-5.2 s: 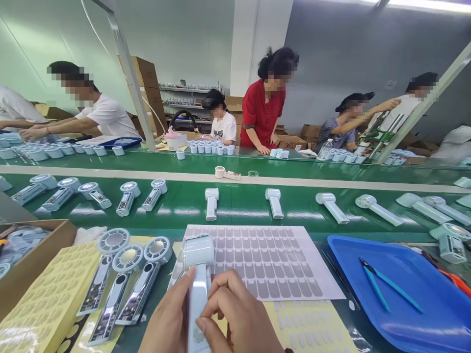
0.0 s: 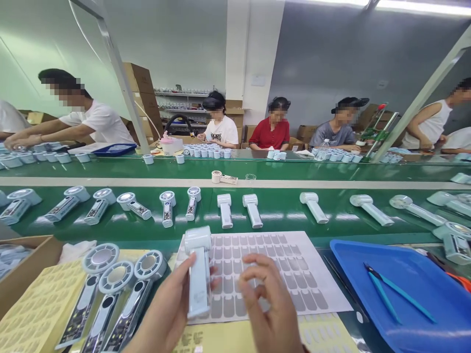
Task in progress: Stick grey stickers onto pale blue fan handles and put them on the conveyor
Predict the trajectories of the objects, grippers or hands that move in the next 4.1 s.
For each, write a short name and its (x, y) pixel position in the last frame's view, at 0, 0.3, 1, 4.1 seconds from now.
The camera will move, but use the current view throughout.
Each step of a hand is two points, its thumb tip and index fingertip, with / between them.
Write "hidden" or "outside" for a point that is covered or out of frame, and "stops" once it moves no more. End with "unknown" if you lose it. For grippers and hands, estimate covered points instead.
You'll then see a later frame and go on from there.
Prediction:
pale blue handheld fan: (199, 272) (214, 203) (235, 203) (235, 203)
pale blue handheld fan: (193, 202) (193, 202) (202, 196) (194, 300)
left hand: (199, 257)/(206, 257) (209, 211)/(209, 211) (204, 204)/(197, 199) (188, 274)/(200, 271)
right hand: (244, 280)/(239, 280) (307, 257)/(303, 236) (298, 247)/(289, 234) (207, 339)/(206, 338)

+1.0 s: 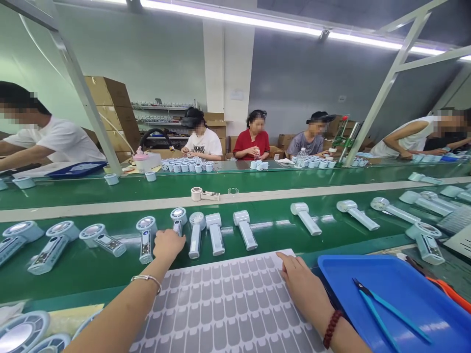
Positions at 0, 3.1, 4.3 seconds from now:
pale blue handheld fan: (178, 222) hidden (219, 224)
left hand: (183, 229)/(175, 224) (148, 346)/(168, 332) (220, 225)/(211, 218)
right hand: (287, 270)/(277, 255) outside (300, 290)/(289, 269)

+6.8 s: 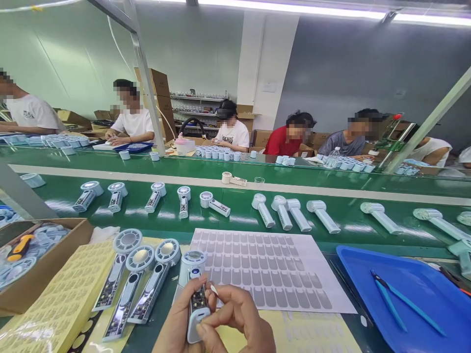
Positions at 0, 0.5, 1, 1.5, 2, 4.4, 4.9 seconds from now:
pale blue handheld fan: (197, 294) (180, 298) (198, 288) (217, 276) (251, 217) (276, 209) (276, 209)
pale blue handheld fan: (214, 204) (214, 204) (214, 204) (214, 204) (214, 204) (202, 299) (184, 297)
left hand: (207, 277)/(201, 283) (199, 300)/(193, 287) unknown

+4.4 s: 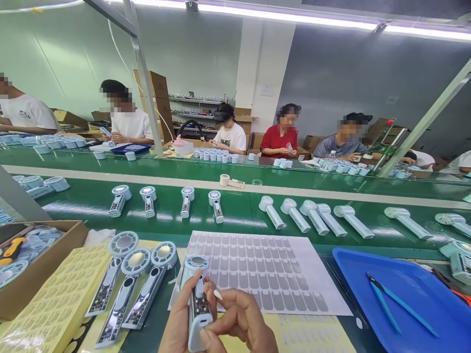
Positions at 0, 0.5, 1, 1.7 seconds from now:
pale blue handheld fan: (198, 302) (180, 304) (185, 307) (212, 281)
left hand: (206, 273)/(206, 278) (191, 291)/(193, 288) (209, 295)/(204, 293) (221, 255)/(227, 258)

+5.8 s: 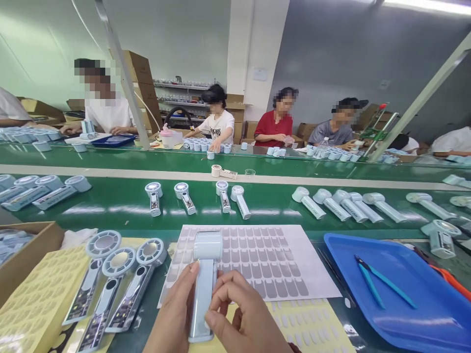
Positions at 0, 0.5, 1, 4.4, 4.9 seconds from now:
pale blue handheld fan: (204, 285) (210, 263) (207, 195) (250, 197) (250, 197)
pale blue handheld fan: (224, 196) (224, 196) (224, 196) (169, 316) (188, 304)
left hand: (200, 264)/(202, 261) (215, 245)/(223, 245) (222, 191)/(215, 188) (183, 313)/(183, 308) (191, 286)/(192, 280)
right hand: (212, 324)/(211, 323) (238, 274)/(232, 280) (293, 244)/(286, 224) unknown

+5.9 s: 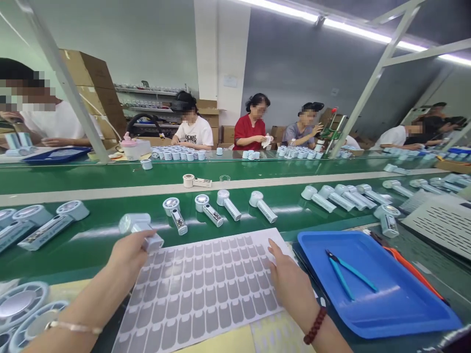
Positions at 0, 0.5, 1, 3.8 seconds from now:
pale blue handheld fan: (141, 231) (167, 212) stops
pale blue handheld fan: (209, 210) (209, 210) (215, 212) (150, 345)
left hand: (153, 229)/(151, 228) (180, 205)/(169, 200) (222, 206)/(221, 210) (149, 331)/(142, 339)
right hand: (274, 262)/(268, 243) (271, 254)/(260, 237) (268, 250)/(257, 238) outside/(177, 306)

